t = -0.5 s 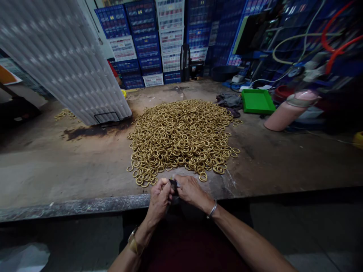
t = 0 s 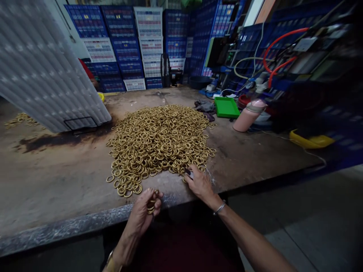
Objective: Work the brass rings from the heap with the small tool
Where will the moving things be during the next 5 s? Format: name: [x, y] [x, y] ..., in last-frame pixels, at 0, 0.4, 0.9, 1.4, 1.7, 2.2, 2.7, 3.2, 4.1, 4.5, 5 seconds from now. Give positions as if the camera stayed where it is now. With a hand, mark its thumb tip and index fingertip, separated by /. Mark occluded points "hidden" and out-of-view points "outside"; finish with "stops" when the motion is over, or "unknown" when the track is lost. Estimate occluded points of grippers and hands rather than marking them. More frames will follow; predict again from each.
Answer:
small hand tool with dark tip: [189, 173] [182, 174] [167, 177] [165, 178] [165, 177] [168, 181] [160, 189] [166, 176] [164, 184] [165, 183] [168, 180]
brass ring: [185, 178] [179, 180] [158, 184] [154, 186] [155, 187] [156, 187] [151, 190] hidden hidden hidden hidden
brass ring: hidden hidden hidden hidden hidden hidden [166, 178] [163, 181] [156, 186] stops
left hand: [154, 187]/[156, 194] [152, 188]/[153, 192] [156, 185]/[157, 185] [155, 186]/[154, 188] [154, 187]/[157, 189] [153, 186]/[155, 191] [153, 187]/[154, 194] [147, 187]/[149, 192] [150, 184]/[154, 186] [154, 187]/[155, 189] [153, 187]/[156, 194]
right hand: [185, 174]/[186, 171] [182, 176]/[179, 174] [160, 178]/[160, 181] [157, 180]/[159, 185] [157, 181]/[159, 184] [161, 181]/[161, 186] [165, 189]/[161, 189] [168, 179]/[168, 176] [160, 185]/[155, 184] [157, 184]/[158, 186] [161, 182]/[159, 186]

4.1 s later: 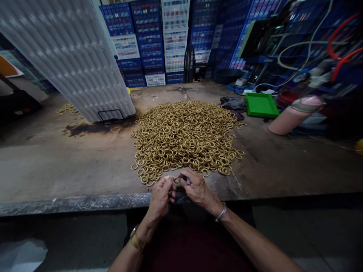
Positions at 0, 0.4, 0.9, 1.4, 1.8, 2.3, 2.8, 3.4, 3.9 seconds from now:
small hand tool with dark tip: [185, 179] [186, 179] [189, 176] [181, 185] [201, 174] [207, 171] [188, 182] [185, 176] [186, 176]
brass ring: [201, 176] [201, 176] [201, 176] [201, 176] [201, 176] [201, 176] [180, 185] [176, 184] [176, 184]
left hand: [173, 177]/[176, 180] [177, 181]/[177, 183] [176, 181]/[177, 188] [176, 182]/[176, 189] [183, 216]/[178, 224] [182, 215]/[180, 217] [180, 191]/[179, 185] [176, 186]/[179, 188] [174, 183]/[175, 190]
right hand: [182, 179]/[177, 178] [179, 178]/[179, 181] [182, 177]/[180, 180] [185, 189]/[180, 189] [200, 176]/[197, 172] [204, 173]/[205, 170] [183, 182]/[180, 182] [177, 179]/[178, 181] [178, 178]/[178, 181]

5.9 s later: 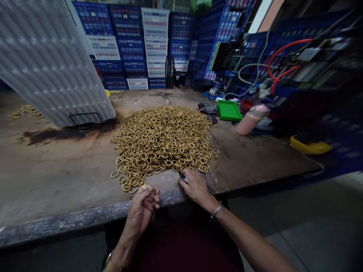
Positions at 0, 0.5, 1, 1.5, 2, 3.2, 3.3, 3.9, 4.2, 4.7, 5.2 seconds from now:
small hand tool with dark tip: [183, 177] [174, 179] [171, 177] [170, 181] [169, 179] [168, 175] [170, 169] [167, 172] [166, 179] stops
bunch of brass rings: [151, 196] [152, 200] hidden hidden hidden hidden [149, 204] [148, 199] hidden hidden hidden
brass ring: [180, 180] [171, 183] [163, 189] [161, 188] [160, 190] [155, 191] [153, 189] hidden hidden hidden hidden
brass ring: hidden hidden hidden hidden hidden hidden [168, 164] [162, 174] [159, 181] [157, 187] [157, 187]
left hand: [150, 190]/[151, 190] [155, 186]/[156, 191] [161, 192]/[164, 186] [161, 191]/[162, 193] [158, 189]/[160, 198] [154, 189]/[156, 197] [152, 187]/[154, 193] [149, 184]/[150, 190] [155, 183]/[156, 182] [156, 186]/[155, 190] [155, 186]/[156, 194]
right hand: [181, 180]/[181, 175] [175, 182]/[174, 177] [163, 186]/[166, 185] [162, 186]/[166, 191] [163, 184]/[164, 189] [170, 178]/[166, 176] [171, 173]/[168, 168] [165, 174]/[163, 176] [157, 184]/[160, 188] stops

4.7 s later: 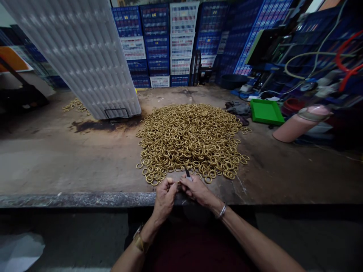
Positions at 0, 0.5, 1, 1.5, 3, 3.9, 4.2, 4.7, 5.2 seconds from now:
small hand tool with dark tip: [188, 175] [188, 176] [182, 187] [181, 182] [191, 176] [189, 179] [193, 177] [184, 189] [183, 187]
brass ring: hidden hidden [197, 176] [197, 176] [186, 188] [180, 186] [181, 185] [178, 186] [177, 187]
left hand: [178, 183]/[177, 186] [177, 183]/[177, 191] [174, 182]/[174, 189] [174, 186]/[174, 194] [184, 190]/[187, 184] [182, 187]/[182, 194] [178, 184]/[182, 188] [178, 185]/[179, 191] [179, 188]/[178, 196]
right hand: [180, 178]/[182, 183] [180, 180]/[182, 183] [182, 191]/[179, 194] [185, 187]/[180, 186] [183, 185]/[185, 184] [182, 182]/[183, 187] [186, 180]/[186, 185] [184, 192]/[183, 194] [184, 190]/[181, 193]

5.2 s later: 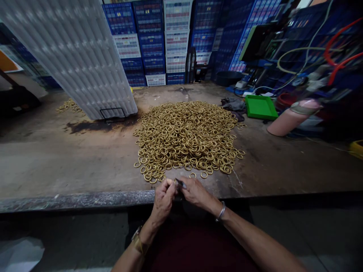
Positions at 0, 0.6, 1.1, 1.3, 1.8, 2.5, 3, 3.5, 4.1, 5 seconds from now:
small hand tool with dark tip: [181, 184] [170, 166] [172, 171] [170, 172] [175, 167] [172, 177] [201, 173] [191, 172] [195, 166] [190, 170]
bunch of brass rings: hidden [159, 200] hidden hidden hidden hidden [163, 187] [169, 183] [172, 184] [177, 190]
brass ring: [193, 176] [193, 176] [193, 176] [193, 176] [193, 176] [193, 176] [193, 176] [191, 176] [186, 173] [179, 175]
left hand: [177, 184]/[176, 193] [161, 184]/[164, 184] [159, 174]/[160, 174] [159, 173]/[161, 177] [162, 173]/[164, 179] [166, 175]/[166, 181] [165, 172]/[166, 177] [172, 173]/[172, 176] [176, 173]/[177, 172] [180, 177]/[181, 182]
right hand: [182, 186]/[179, 189] [171, 168]/[168, 165] [168, 173]/[164, 172] [164, 174]/[163, 176] [169, 170]/[170, 174] [174, 179]/[171, 182] [197, 173]/[197, 172] [194, 176]/[191, 173] [186, 171]/[187, 171] [179, 174]/[183, 177]

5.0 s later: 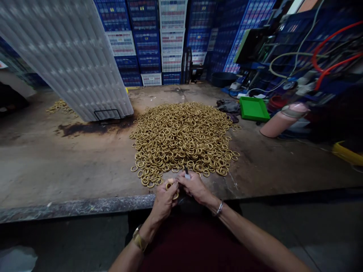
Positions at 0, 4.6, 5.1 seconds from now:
small hand tool with dark tip: [187, 174] [195, 176] [195, 176]
right hand: [176, 178]/[181, 181] [197, 179]/[196, 175] [197, 179]/[197, 175]

